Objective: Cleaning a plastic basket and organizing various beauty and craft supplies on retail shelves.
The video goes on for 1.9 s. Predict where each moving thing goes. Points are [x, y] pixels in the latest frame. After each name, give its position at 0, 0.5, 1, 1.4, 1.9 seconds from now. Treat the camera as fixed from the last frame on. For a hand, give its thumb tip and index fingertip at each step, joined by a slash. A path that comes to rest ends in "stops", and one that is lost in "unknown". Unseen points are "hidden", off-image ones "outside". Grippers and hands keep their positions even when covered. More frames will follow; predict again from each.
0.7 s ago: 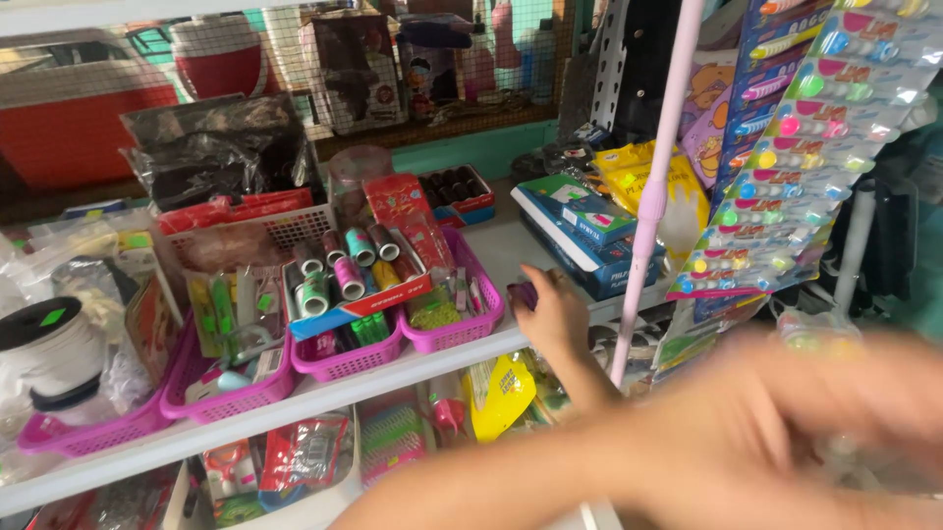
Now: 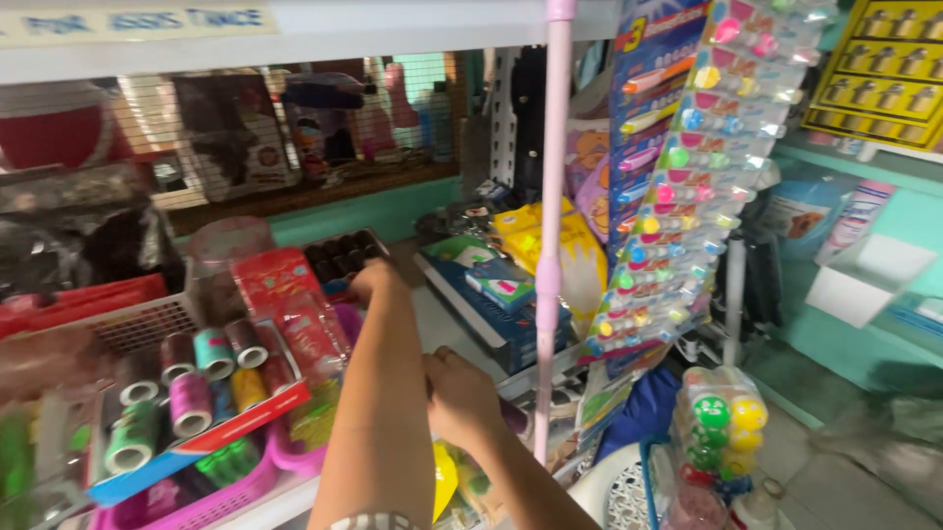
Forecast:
box of black thread spools: [348, 261] [356, 254] [364, 217] [406, 211] [458, 414]
purple cleaning cloth: [504, 414] [506, 405] [501, 404] [496, 405] [632, 437]
left hand: [381, 240]/[380, 251] [362, 253]/[358, 267] [379, 221]/[346, 252] [395, 215]/[372, 217] [409, 338]/[453, 310]
right hand: [419, 379]/[423, 371] [421, 378]/[425, 363] [415, 379]/[426, 365] [419, 372]/[423, 359] [693, 396]/[700, 359]

